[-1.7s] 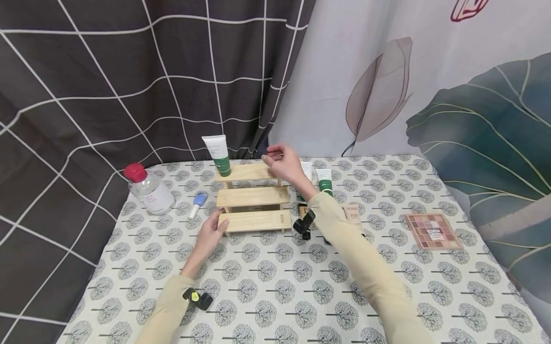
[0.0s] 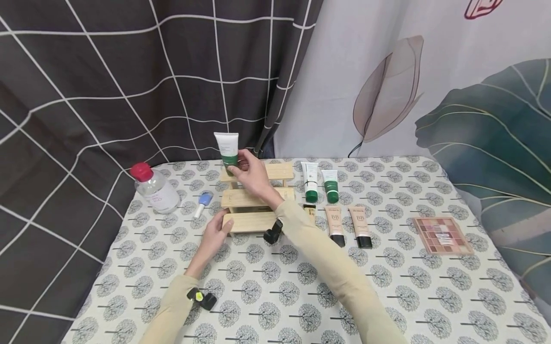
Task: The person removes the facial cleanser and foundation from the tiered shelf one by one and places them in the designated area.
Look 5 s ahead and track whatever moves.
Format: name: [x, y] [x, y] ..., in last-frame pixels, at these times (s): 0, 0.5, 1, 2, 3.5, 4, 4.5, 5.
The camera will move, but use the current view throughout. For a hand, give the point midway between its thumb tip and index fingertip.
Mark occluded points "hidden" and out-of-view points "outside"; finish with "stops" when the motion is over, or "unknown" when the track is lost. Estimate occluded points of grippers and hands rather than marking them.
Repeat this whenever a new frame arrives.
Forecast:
green and white facial cleanser tube: [228, 152] [249, 146] [269, 143] [305, 142] [347, 157] [353, 168] [355, 176] [354, 181]
right hand: [234, 162] [251, 157] [270, 155] [304, 156] [349, 169] [357, 179] [361, 186] [361, 189]

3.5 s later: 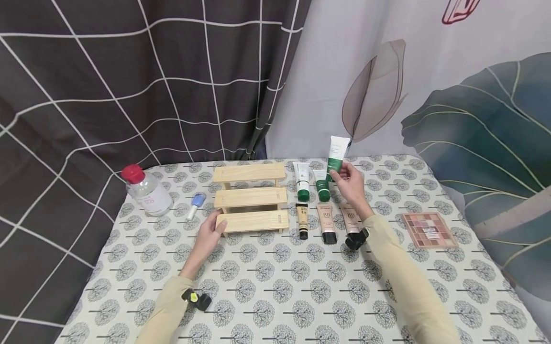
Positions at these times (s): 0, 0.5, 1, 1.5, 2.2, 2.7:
green and white facial cleanser tube: [337, 157] [343, 167] [345, 175] [344, 180] [343, 182] [343, 184]
right hand: [339, 168] [347, 178] [351, 185] stops

